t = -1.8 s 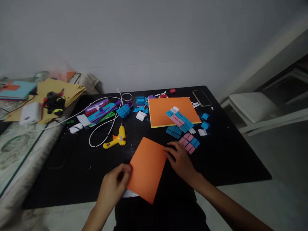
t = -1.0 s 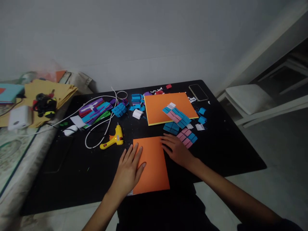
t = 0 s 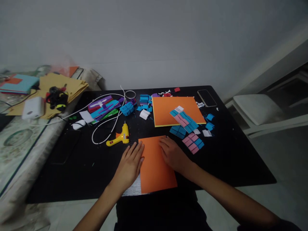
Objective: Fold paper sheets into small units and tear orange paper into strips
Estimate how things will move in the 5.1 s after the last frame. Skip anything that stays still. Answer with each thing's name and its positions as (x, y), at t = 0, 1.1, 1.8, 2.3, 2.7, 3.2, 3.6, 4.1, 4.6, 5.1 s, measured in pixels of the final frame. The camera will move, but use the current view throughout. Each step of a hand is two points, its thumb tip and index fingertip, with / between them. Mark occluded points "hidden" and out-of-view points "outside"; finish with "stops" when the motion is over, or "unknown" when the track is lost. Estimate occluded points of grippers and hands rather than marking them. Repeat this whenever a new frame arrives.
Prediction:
orange paper sheet with a center fold: (157, 163) (158, 156) stops
left hand: (142, 157)/(145, 145) (141, 184)/(150, 174) (142, 187)/(148, 182) (144, 184)/(149, 178) (144, 163)/(145, 154) (139, 145)/(140, 144) (140, 162)/(143, 163) (146, 194)/(150, 198) (142, 158)/(143, 151) (140, 179)/(146, 169)
right hand: (162, 148)/(155, 143) (148, 149)/(139, 141) (147, 155)/(143, 156) (144, 144)/(140, 143) (143, 136)/(137, 135) stops

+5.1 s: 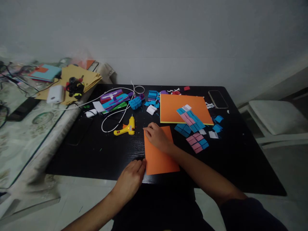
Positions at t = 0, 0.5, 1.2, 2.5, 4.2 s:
orange paper sheet with a center fold: (160, 150) (160, 149) (160, 150) (161, 153) (174, 139)
left hand: (141, 168)/(148, 161) (138, 179)/(149, 170) (146, 169)/(151, 164) (145, 147)/(146, 136) (151, 140)/(143, 143)
right hand: (146, 130)/(142, 130) (146, 130)/(142, 130) (155, 132)/(150, 131) (166, 141)/(163, 132) (177, 124)/(175, 113)

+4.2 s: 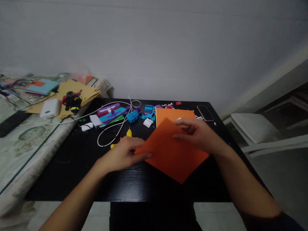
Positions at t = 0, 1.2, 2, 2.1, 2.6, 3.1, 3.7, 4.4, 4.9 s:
orange paper sheet with a center fold: (172, 150) (161, 150) (157, 153) (152, 162) (153, 171) (158, 168) stops
left hand: (151, 152)/(144, 155) (142, 115)/(142, 116) (151, 132)/(147, 138) (143, 135)/(140, 141) (142, 150)/(141, 155) (153, 169)/(155, 156) (149, 167)/(148, 152) (160, 175)/(163, 157) (152, 167)/(150, 154)
right hand: (174, 136)/(172, 126) (207, 118)/(186, 112) (161, 136)/(160, 142) (166, 144)/(168, 150) (164, 152)/(165, 154) (157, 166)/(150, 155) (154, 167)/(148, 156) (151, 174)/(144, 157) (157, 165)/(156, 152)

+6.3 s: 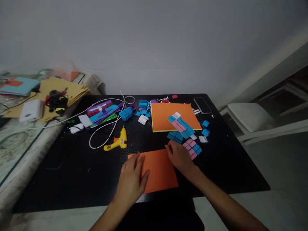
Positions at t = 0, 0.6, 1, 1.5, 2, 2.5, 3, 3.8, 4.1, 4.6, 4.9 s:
orange paper sheet with a center fold: (152, 171) (153, 177) (153, 177) (152, 177) (154, 175) (154, 175) (158, 175) (154, 173) stops
left hand: (146, 169)/(144, 156) (146, 156)/(144, 161) (129, 159)/(127, 164) (143, 168)/(144, 161) (147, 171)/(148, 159) (146, 170)/(147, 159) (156, 185)/(153, 164) (126, 169)/(116, 156) (145, 170)/(149, 156) (148, 167)/(148, 152) (149, 162)/(147, 148)
right hand: (167, 146)/(167, 150) (156, 161)/(157, 160) (157, 161)/(158, 161) (153, 166)/(146, 163) (170, 168)/(164, 159) (172, 183)/(167, 173) (163, 162)/(164, 157) (159, 161)/(155, 153) (153, 165)/(149, 152) (154, 163)/(149, 150) (157, 160)/(154, 146)

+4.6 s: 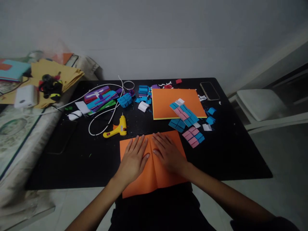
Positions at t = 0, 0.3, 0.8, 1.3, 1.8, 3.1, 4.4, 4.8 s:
orange paper sheet with a center fold: (154, 160) (153, 160) (152, 164) (145, 137) (149, 136) (149, 160) stops
left hand: (148, 154)/(148, 139) (149, 149)/(147, 136) (151, 139)/(148, 139) (119, 124)/(115, 122) (132, 141)/(129, 130) (144, 152)/(146, 142) (149, 158)/(153, 150) (158, 184)/(160, 161)
right hand: (154, 150)/(149, 138) (157, 148)/(154, 134) (163, 142)/(159, 134) (168, 136)/(170, 128) (169, 141)/(170, 126) (155, 155)/(150, 146) (166, 163)/(162, 155) (164, 161)/(162, 154)

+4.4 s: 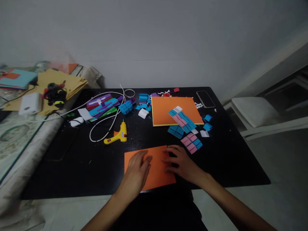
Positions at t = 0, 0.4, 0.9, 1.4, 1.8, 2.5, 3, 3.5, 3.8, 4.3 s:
left hand: (149, 164)/(153, 157) (158, 193)/(160, 168) (154, 185)/(160, 171) (141, 153)/(137, 160) (122, 153)/(119, 156) (146, 158)/(146, 143) stops
right hand: (166, 170)/(162, 162) (164, 168)/(162, 161) (168, 152)/(166, 150) (163, 156)/(159, 149) (162, 152)/(150, 146) (157, 153)/(149, 144) stops

